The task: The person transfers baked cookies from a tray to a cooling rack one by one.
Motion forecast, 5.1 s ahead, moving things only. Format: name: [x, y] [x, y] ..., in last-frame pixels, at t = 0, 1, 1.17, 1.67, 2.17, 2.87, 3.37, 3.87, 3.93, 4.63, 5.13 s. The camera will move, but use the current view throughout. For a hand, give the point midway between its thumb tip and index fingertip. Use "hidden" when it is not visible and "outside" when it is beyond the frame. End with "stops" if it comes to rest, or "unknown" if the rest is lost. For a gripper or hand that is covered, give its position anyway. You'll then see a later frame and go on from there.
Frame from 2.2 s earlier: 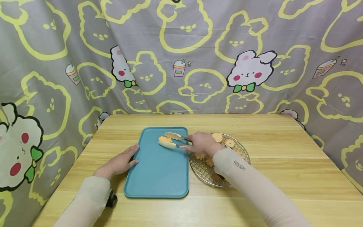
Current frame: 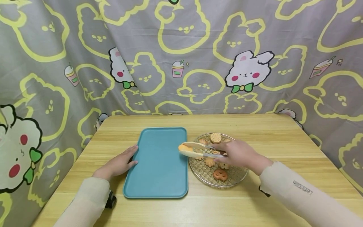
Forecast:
orange fish-shaped cookie: [185, 148] [200, 162] [201, 164] [202, 166] stops
metal tongs with cream tips: [206, 151] [222, 165] [223, 166] [225, 170] [225, 166] [224, 156] [225, 151] [228, 146] [229, 146] [249, 145] [258, 147]
right hand: [212, 154] [231, 167] [232, 169] [233, 172] [233, 169] [233, 159] [232, 153] [234, 148] [236, 148] [253, 149] [265, 152]

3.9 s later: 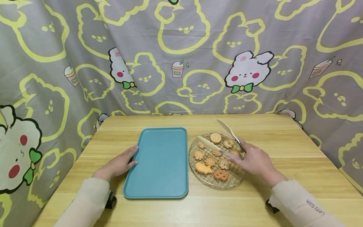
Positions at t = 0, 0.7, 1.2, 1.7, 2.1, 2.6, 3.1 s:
metal tongs with cream tips: [229, 146] [249, 145] [258, 147] [264, 149] [266, 150] [263, 152] [263, 153]
right hand: [236, 148] [253, 149] [265, 152] [270, 158] stops

